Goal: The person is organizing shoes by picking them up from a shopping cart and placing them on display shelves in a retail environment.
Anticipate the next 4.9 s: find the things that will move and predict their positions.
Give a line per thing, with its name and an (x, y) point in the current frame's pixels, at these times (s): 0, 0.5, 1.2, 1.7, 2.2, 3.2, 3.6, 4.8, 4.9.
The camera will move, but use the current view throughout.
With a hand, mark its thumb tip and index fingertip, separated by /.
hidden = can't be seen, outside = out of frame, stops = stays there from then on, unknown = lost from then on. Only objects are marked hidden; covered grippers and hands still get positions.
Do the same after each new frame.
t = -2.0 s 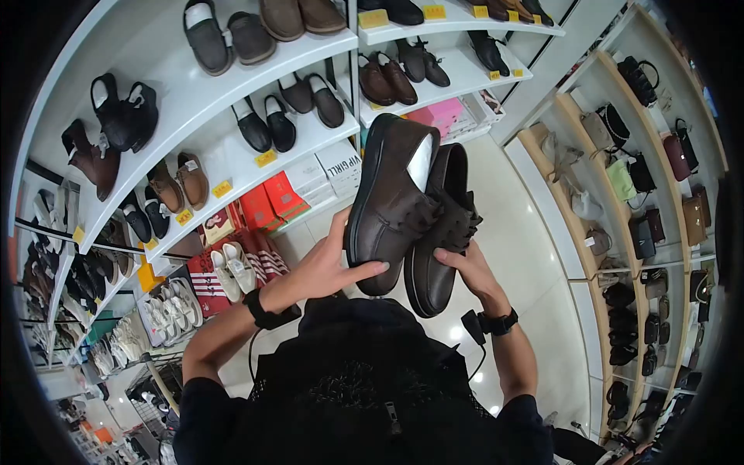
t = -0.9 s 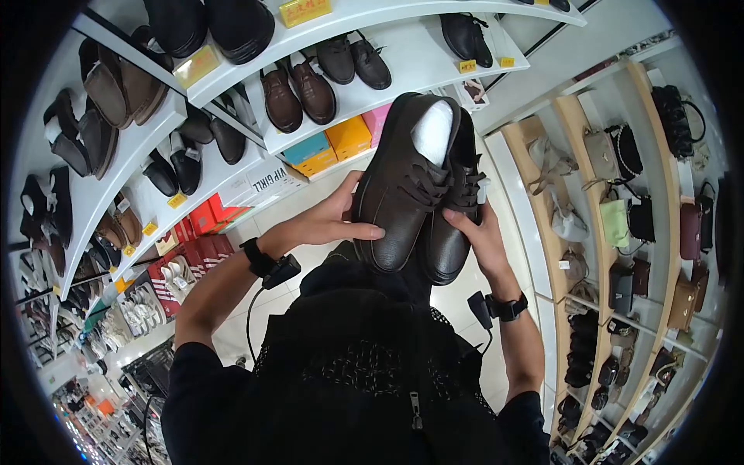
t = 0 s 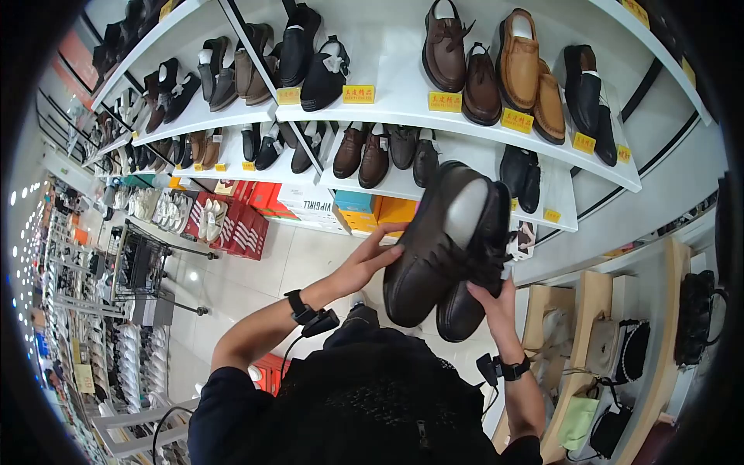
dark brown lace-up shoe with white stuffing: (436, 244) (383, 146) (347, 63) (344, 26) (359, 27) (355, 25) (358, 30) (366, 35) (368, 35)
dark brown lace-up shoe with tag: (477, 270) (440, 160) (389, 65) (401, 51) (405, 72) (404, 82) (391, 71) stops
left hand: (400, 250)/(408, 224) (349, 146)/(345, 115) (354, 85)/(338, 50) (354, 33)/(337, 14) (370, 38)/(340, 16) (365, 31)/(337, 15) (370, 36)/(342, 18) (377, 42)/(354, 22) (377, 42)/(357, 23)
right hand: (468, 285)/(488, 255) (431, 170)/(454, 145) (367, 76)/(406, 49) (381, 41)/(420, 36) (385, 68)/(426, 55) (405, 73)/(423, 65) (367, 98)/(407, 71) unknown

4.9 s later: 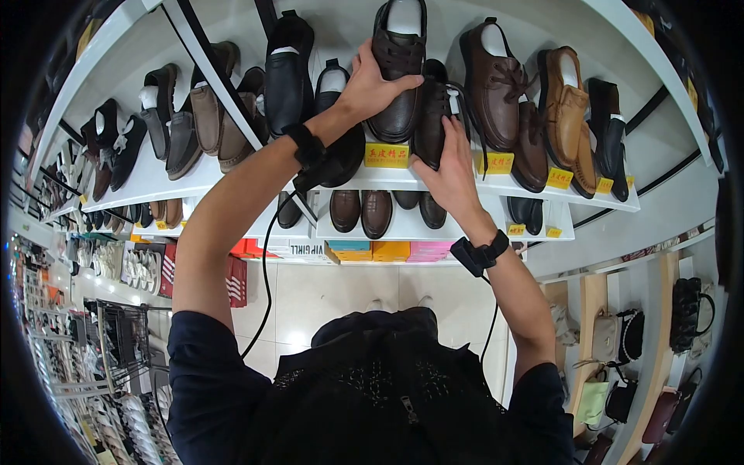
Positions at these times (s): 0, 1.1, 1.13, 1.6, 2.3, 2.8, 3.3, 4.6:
dark brown lace-up shoe with white stuffing: (398, 67) (393, 73) (392, 74) (390, 82) (390, 82) (395, 74) (394, 79) (397, 58)
left hand: (417, 83)/(374, 45) (415, 89)/(358, 58) (413, 90)/(356, 57) (406, 197)/(400, 166) (400, 195)/(393, 185) (403, 87)/(360, 55) (417, 80)/(370, 55) (420, 60)/(375, 32)
right hand: (416, 158)/(448, 119) (406, 164)/(445, 116) (406, 164)/(446, 116) (413, 176)/(454, 130) (419, 179)/(454, 135) (379, 137)/(422, 92) (388, 154)/(424, 103) (405, 163)/(417, 134)

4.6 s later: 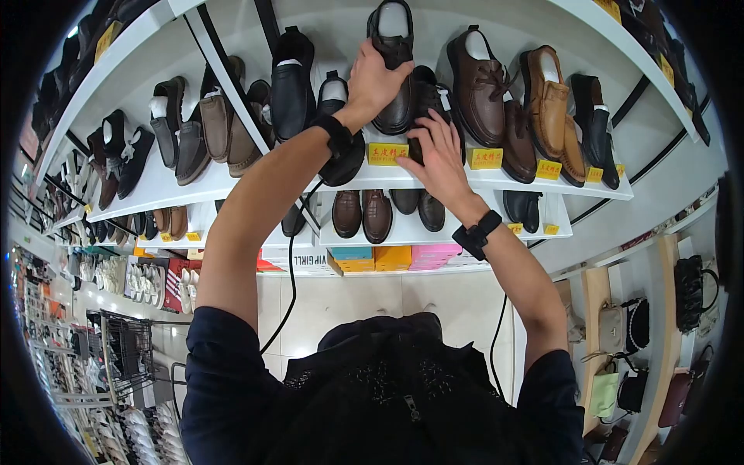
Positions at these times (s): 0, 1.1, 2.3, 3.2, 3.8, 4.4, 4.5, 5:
dark brown lace-up shoe with tag: (430, 107) (433, 117) (349, 227) hidden hidden hidden hidden hidden
gray sneaker with white sole: hidden hidden hidden hidden (76, 364) (91, 354) (98, 353) (101, 352)
left hand: (412, 67)/(370, 44) (406, 154)/(387, 117) (243, 376)/(243, 367) (116, 416)/(117, 413) (90, 393)/(92, 391) (91, 357)/(92, 356) (96, 352)/(95, 352) (103, 352)/(102, 359)
right hand: (403, 161)/(412, 134) (416, 168)/(443, 132) (271, 301)/(271, 300) (94, 351)/(97, 352) (76, 339)/(80, 341) (95, 333)/(99, 326) (100, 336)/(103, 323) (104, 342)/(105, 320)

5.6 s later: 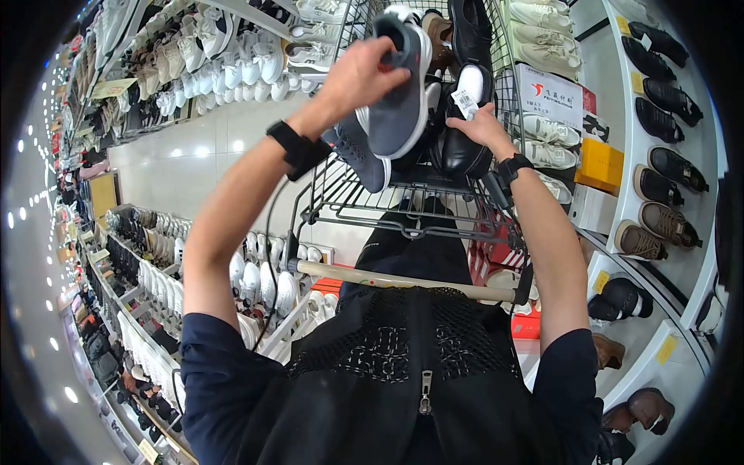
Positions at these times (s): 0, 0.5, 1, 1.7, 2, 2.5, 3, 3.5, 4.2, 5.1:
gray sneaker with white sole: (399, 91) (389, 30) (377, 45) (377, 45) (377, 45) (377, 45) (377, 45) (377, 45) hidden hidden
black dress shoe without stuffing: (471, 31) (471, 31) (471, 31) (463, 29) (411, 2) (315, 85) (321, 175) (455, 365) (459, 463) outside
black dress shoe with white stuffing and tag: (467, 120) (469, 119) (466, 119) (458, 119) (454, 122) (465, 113) (504, 274) (477, 397) outside outside
left hand: (407, 74)/(390, 56) (397, 17)/(385, 7) (440, 28)/(431, 11) (444, 19)/(438, 22) outside (277, 61)/(287, 66) (303, 122)/(337, 108) (476, 348)/(493, 320) outside/(489, 456) outside
right hand: (447, 123)/(488, 110) (453, 122)/(490, 111) (453, 120)/(491, 108) (446, 127)/(487, 109) (443, 128)/(486, 106) (458, 106)/(497, 91) (496, 335)/(521, 268) (456, 424)/(486, 404) outside outside

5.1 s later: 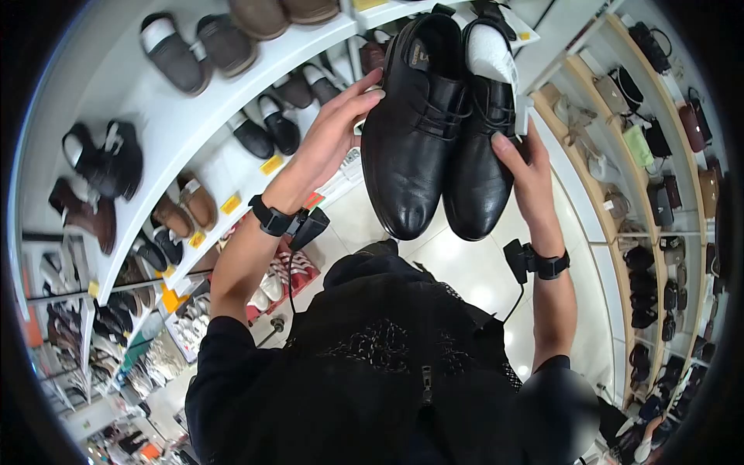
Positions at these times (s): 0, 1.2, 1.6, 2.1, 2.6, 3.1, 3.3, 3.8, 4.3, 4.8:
black dress shoe without stuffing: (413, 126) (598, 66) (596, 46) (585, 3) outside outside outside outside outside outside
black dress shoe with white stuffing and tag: (485, 128) (633, 69) (621, 40) (605, 18) outside outside outside outside outside outside
left hand: (372, 92)/(381, 77) (611, 80)/(580, 45) (610, 67)/(589, 33) (599, 14)/outside outside outside outside outside outside outside
right hand: (491, 137)/(507, 104) (628, 83)/(640, 64) (619, 51)/(629, 36) (615, 21)/(607, 18) (608, 3)/outside outside (599, 1)/outside (596, 2)/outside outside outside

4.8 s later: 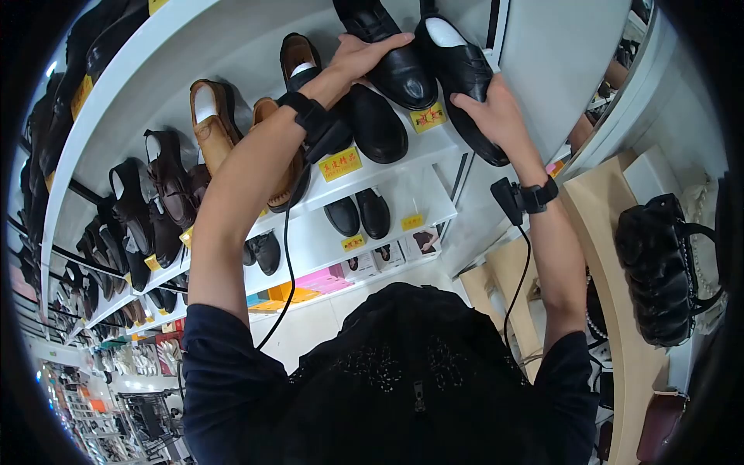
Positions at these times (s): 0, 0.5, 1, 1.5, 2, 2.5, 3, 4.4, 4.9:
black dress shoe without stuffing: (389, 49) (408, 147) (400, 297) (401, 261) (397, 203) (398, 176) (398, 171) stops
black dress shoe with white stuffing and tag: (463, 84) (494, 154) (489, 273) (463, 265) (437, 196) (432, 186) stops
left hand: (407, 40)/(377, 41) (417, 105)/(400, 85) (418, 349)/(402, 287) (418, 278)/(400, 255) (412, 202)/(391, 186) (414, 182)/(389, 163) (415, 179)/(385, 160) (418, 178)/(386, 168) (420, 177)/(384, 169)
right hand: (458, 99)/(486, 83) (475, 156)/(498, 136) (464, 319)/(486, 297) (454, 285)/(468, 274) (429, 209)/(441, 201) (425, 198)/(442, 192) (422, 197)/(439, 190) (423, 203)/(443, 183) (425, 204)/(443, 187)

